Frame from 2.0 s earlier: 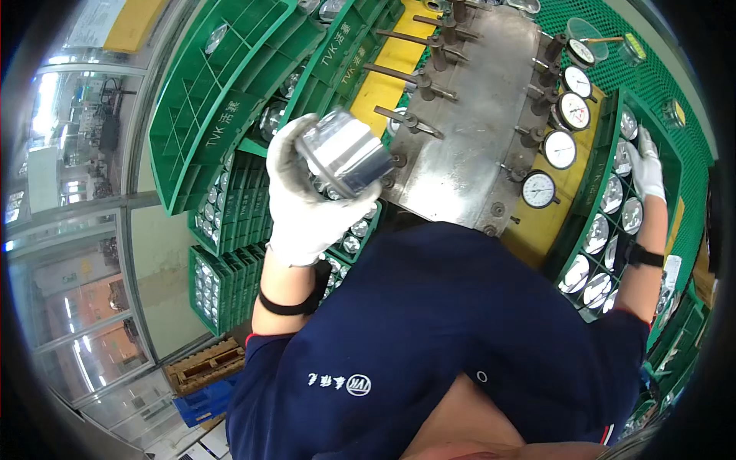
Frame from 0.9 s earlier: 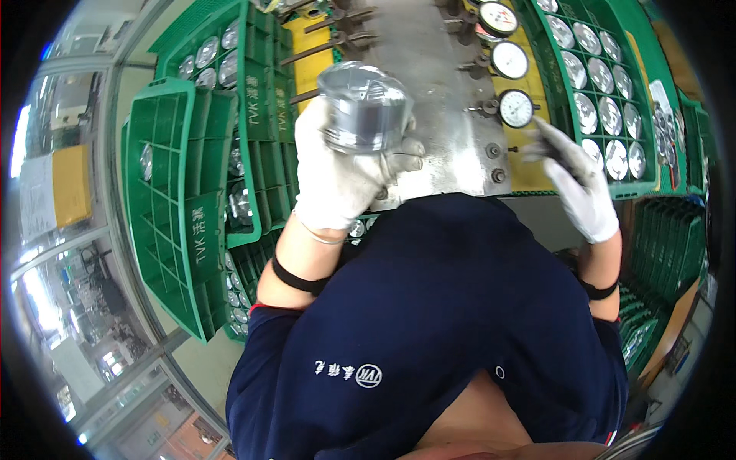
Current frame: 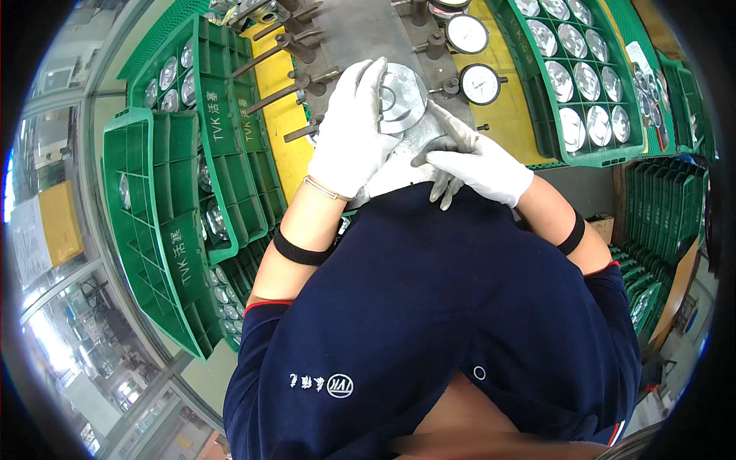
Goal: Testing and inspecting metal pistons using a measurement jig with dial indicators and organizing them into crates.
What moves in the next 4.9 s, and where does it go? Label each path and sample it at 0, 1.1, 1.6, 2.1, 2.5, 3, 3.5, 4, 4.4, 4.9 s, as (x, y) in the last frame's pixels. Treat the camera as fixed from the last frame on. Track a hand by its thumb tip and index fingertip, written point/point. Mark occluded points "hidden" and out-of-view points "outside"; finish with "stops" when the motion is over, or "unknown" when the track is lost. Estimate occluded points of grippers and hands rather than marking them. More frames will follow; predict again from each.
shiny metal piston: (396, 98) outside outside stops
shiny metal piston: (124, 190) (124, 190) (124, 190) (124, 190) (127, 179) (85, 251) (193, 276) (390, 143) (403, 122) (396, 96)
left hand: (395, 126)/(382, 62) (346, 180)/(299, 133) (201, 266)/(156, 251) (113, 227)/(103, 213) (134, 198)/(122, 171) (104, 252)/(59, 236) (239, 270)/(155, 305) (374, 166)/(397, 116) (385, 150)/(423, 104) (399, 127)/(388, 64)
right hand: (431, 157)/(427, 107) outside outside (494, 445)/(418, 450) (326, 378)/(317, 362) (435, 181)/(402, 189) (489, 151)/(462, 162) (483, 152)/(456, 137) (479, 157)/(457, 143) (430, 170)/(428, 111)

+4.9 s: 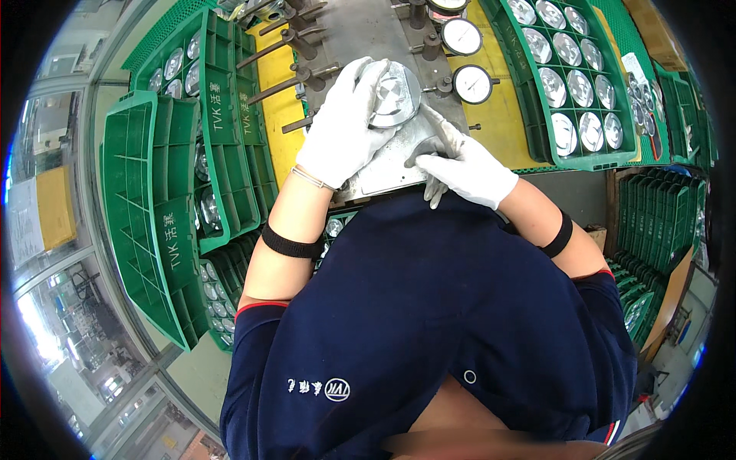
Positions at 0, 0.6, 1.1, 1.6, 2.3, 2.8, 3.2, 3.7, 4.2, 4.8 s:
shiny metal piston: (391, 94) (400, 122) outside outside outside outside hidden hidden hidden hidden
green plastic divided crate: (149, 213) (149, 213) (149, 213) (144, 213) (122, 182) (557, 20) (595, 73) (580, 59) (596, 72) (596, 72)
shiny metal piston: (210, 210) (210, 210) (210, 210) (210, 210) (210, 210) (210, 210) (210, 210) (216, 204) (220, 199) (190, 216)
left hand: (393, 123)/(385, 62) (408, 139)/(395, 70) (186, 181)/(186, 169) (167, 205)/(159, 211) (180, 287)/(165, 265) (453, 94)/(449, 75) (566, 68)/(543, 55) (201, 168)/(165, 153) (218, 198)/(197, 167) (224, 234)/(153, 196)
right hand: (421, 165)/(421, 109) (431, 154)/(421, 103) outside outside (629, 11)/(621, 1) (664, 130)/(661, 89) (638, 155)/(648, 153) (638, 144)/(641, 145) (639, 108)/(673, 117) (565, 69)/(593, 35)

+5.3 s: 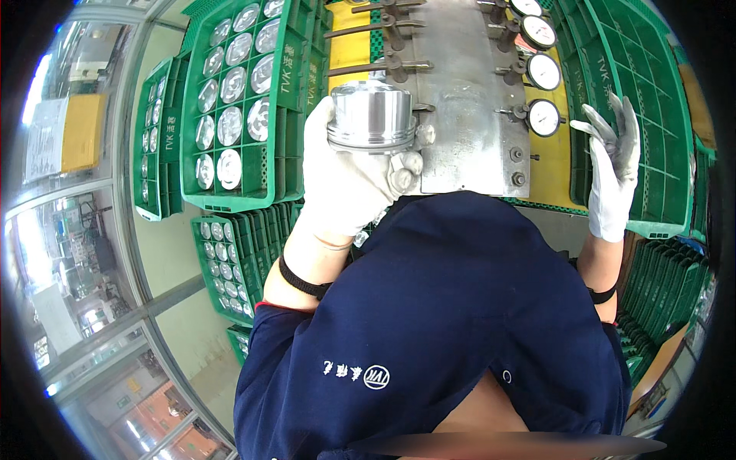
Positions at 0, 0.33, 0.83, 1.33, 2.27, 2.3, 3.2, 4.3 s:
shiny metal piston: (370, 116) (465, 126) (477, 112) (479, 105) (693, 198) (691, 201) hidden (669, 192)
shiny metal piston: (260, 118) (260, 118) (260, 118) (260, 118) (237, 123) (233, 125) (343, 109) (476, 113)
left hand: (331, 97)/(404, 93) (461, 152)/(453, 85) (469, 136)/(468, 74) (468, 129)/(468, 67) (225, 126)/(216, 102) (232, 125)/(224, 101) (373, 149)/(300, 70) (463, 139)/(467, 79)
right hand: (596, 138)/(622, 99) (553, 158)/(549, 120) (489, 176)/(493, 127) (485, 173)/(494, 123) unknown

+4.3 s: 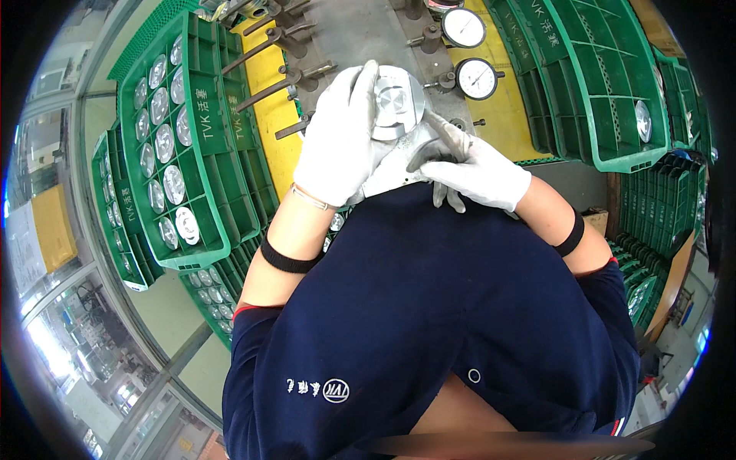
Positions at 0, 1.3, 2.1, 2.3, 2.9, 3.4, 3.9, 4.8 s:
shiny metal piston: (392, 102) (632, 107) (634, 113) (632, 115) (623, 126) stops
shiny metal piston: (174, 184) hidden (144, 186) (165, 189) (396, 124) (392, 93) (390, 91) (533, 133)
left hand: (392, 129)/(375, 66) (186, 170)/(161, 143) (168, 196)/(126, 173) (216, 195)/(139, 162) (399, 152)/(376, 77) (392, 120)/(373, 54) (386, 116)/(371, 51) (171, 206)/(178, 209)
right hand: (425, 172)/(423, 113) (652, 120)/(643, 89) (618, 103)/(633, 96) (623, 100)/(638, 96) (487, 132)/(472, 102) (422, 165)/(422, 106) (421, 164)/(422, 104) (545, 156)/(538, 75)

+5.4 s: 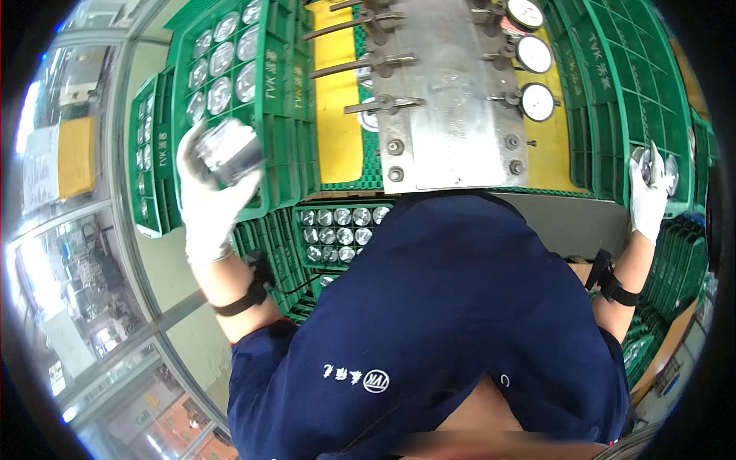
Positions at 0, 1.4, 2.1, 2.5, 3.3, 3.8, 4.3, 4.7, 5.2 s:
shiny metal piston: (228, 152) (458, 98) (497, 166) (659, 118) (641, 113) (627, 109) stops
shiny metal piston: (200, 188) (200, 188) (200, 188) (191, 196) (266, 142) (440, 133) (459, 103) (457, 94) (491, 157)
left hand: (259, 173)/(204, 125) (455, 125)/(452, 56) (508, 209)/(511, 93) (191, 190)/(177, 166) (299, 162)/(235, 117) (446, 171)/(414, 88) (451, 129)/(448, 65) (451, 119)/(445, 55) (482, 187)/(489, 89)
right hand: (636, 161)/(651, 144) (476, 162)/(480, 111) (514, 158)/(472, 125) (673, 116)/(676, 98) (628, 97)/(633, 92) (595, 127)/(585, 95) (472, 173)/(475, 121) (471, 163)/(478, 112) (506, 158)/(476, 119)

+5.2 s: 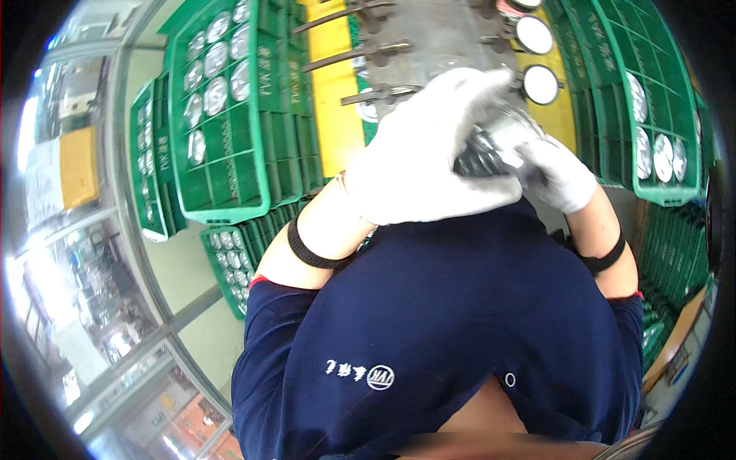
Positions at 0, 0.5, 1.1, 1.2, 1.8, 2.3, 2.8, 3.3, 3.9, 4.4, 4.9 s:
shiny metal piston: (500, 144) (681, 87) (660, 109) (657, 103) stops
shiny metal piston: (197, 146) (172, 167) (174, 145) (191, 146) (455, 120) (467, 86) (464, 79) (510, 124) hidden (679, 109) (679, 114)
left hand: (491, 175)/(495, 72) (191, 158)/(180, 138) (164, 155)/(157, 136) (183, 158)/(182, 130) (449, 153)/(423, 53) (458, 112)/(451, 47) (456, 108)/(452, 39) (500, 153)/(511, 66) (234, 276)/(175, 258) (178, 188)/(178, 166) (235, 210)/(214, 203)

